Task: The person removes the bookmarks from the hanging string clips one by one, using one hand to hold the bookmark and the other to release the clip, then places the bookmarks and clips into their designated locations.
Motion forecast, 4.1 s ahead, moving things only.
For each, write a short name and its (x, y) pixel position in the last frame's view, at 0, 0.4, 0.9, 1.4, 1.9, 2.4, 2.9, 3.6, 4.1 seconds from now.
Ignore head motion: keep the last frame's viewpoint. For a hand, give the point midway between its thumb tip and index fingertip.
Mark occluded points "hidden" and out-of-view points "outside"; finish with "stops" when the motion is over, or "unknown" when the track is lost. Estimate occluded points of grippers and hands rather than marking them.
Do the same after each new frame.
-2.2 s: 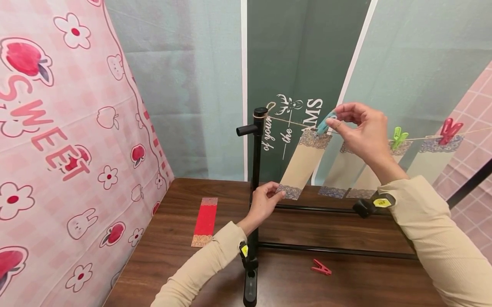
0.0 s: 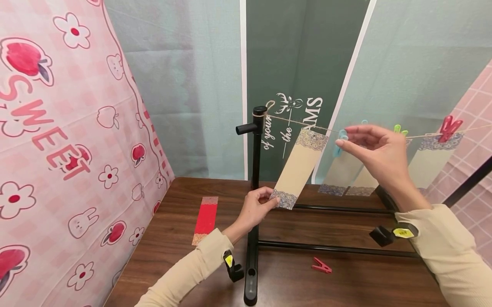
cream bookmark with patterned ends: (299, 168) (299, 170) (296, 172) (293, 178) (290, 182) (287, 189) (280, 195) (270, 199) (264, 204)
blue clothespin: (340, 144) (342, 151) (341, 160) (339, 169) (341, 175) (342, 182) (346, 190) (345, 203) (342, 212)
left hand: (284, 200) (284, 202) (280, 204) (277, 208) (272, 212) (269, 218) (262, 224) (253, 229) (248, 233)
right hand: (351, 136) (353, 143) (351, 154) (349, 163) (351, 170) (352, 178) (356, 186) (354, 199) (349, 208)

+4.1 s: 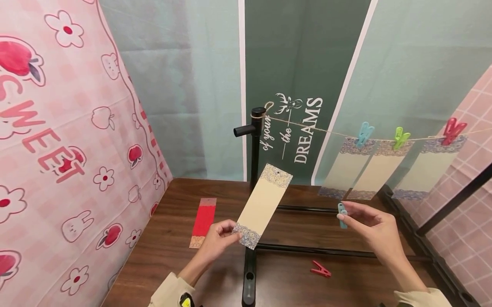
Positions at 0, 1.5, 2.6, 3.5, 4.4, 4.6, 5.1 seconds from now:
cream bookmark with patterned ends: (263, 206) (236, 213) (218, 217) (211, 218) (208, 220) (205, 221) (204, 222)
blue clothespin: (342, 216) (341, 235) (340, 250) (339, 253) (342, 260) (341, 263) (339, 267)
left hand: (246, 237) (223, 244) (211, 249) (204, 250) (201, 249) stops
right hand: (350, 211) (349, 232) (348, 246) (345, 254) (348, 262) (347, 264) (346, 270)

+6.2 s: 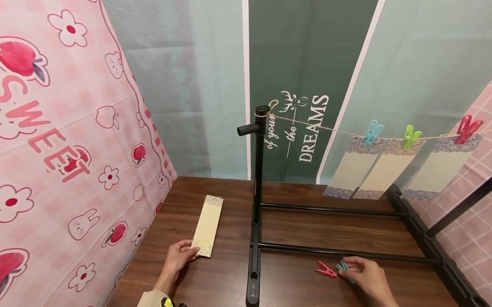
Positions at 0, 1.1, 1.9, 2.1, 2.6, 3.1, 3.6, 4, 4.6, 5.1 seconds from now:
cream bookmark with patterned ends: (207, 226) (205, 229) (207, 230) (207, 232) (214, 217) stops
left hand: (200, 250) (198, 251) (197, 251) (196, 251) (202, 237) (207, 233) (213, 230) (220, 227) (229, 222) (237, 219)
right hand: (349, 271) (347, 273) (352, 270) (353, 268) (360, 251) (362, 243) (363, 236) (366, 231) (370, 224) (372, 219)

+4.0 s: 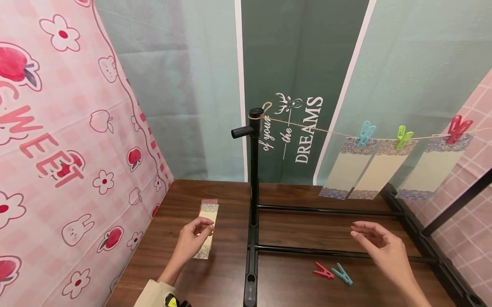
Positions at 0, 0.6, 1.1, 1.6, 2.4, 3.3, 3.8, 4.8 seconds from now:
left hand: (216, 230) (225, 225) (233, 221) (244, 217) (262, 209) (283, 201) (290, 192) (304, 186)
right hand: (362, 231) (365, 224) (366, 219) (367, 213) (375, 194) (378, 168) (384, 151) (387, 130)

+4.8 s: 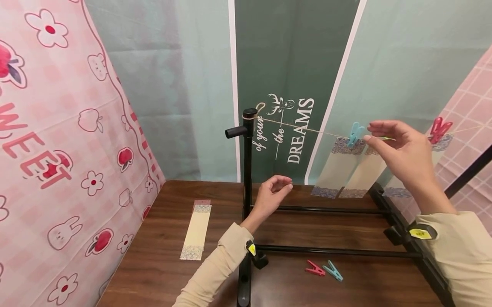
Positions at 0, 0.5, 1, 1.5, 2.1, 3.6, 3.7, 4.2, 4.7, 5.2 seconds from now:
pale green bookmark with blue patterned ends: (338, 168) (338, 168) (338, 168) (338, 168) (338, 171) (336, 170) (336, 170) (334, 171) (331, 171) (328, 172)
blue clothespin: (355, 134) (355, 134) (355, 134) (354, 134) (354, 137) (357, 131) (358, 130) (363, 124) (368, 124) (376, 129)
left hand: (297, 185) (306, 190) (312, 192) (316, 193) (323, 196) (317, 195) (317, 195) (314, 195) (311, 197) (308, 198)
right hand: (376, 130) (369, 130) (367, 127) (365, 126) (367, 128) (373, 122) (374, 120) (379, 116) (386, 118) (389, 120)

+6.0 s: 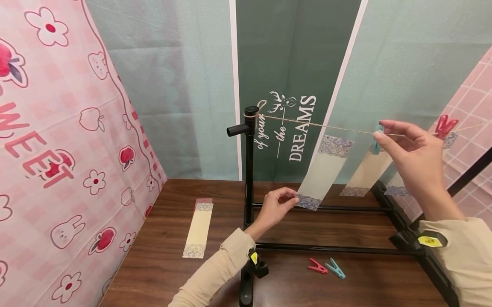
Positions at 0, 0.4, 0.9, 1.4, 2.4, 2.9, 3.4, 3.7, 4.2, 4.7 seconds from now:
pale green bookmark with blue patterned ends: (324, 172) (325, 174) (321, 175) (314, 177) (306, 182) (301, 184) (296, 187) (293, 190) (287, 194) (282, 198)
blue clothespin: (377, 138) (378, 146) (375, 150) (370, 156) (362, 167) (362, 176) (361, 185) (359, 191) (358, 199) (357, 207)
left hand: (305, 200) (304, 202) (301, 204) (296, 205) (289, 211) (284, 213) (280, 216) (275, 218) (270, 222) (265, 226)
right hand: (387, 131) (387, 137) (386, 143) (380, 153) (372, 167) (373, 177) (371, 187) (368, 193) (368, 200) (366, 207)

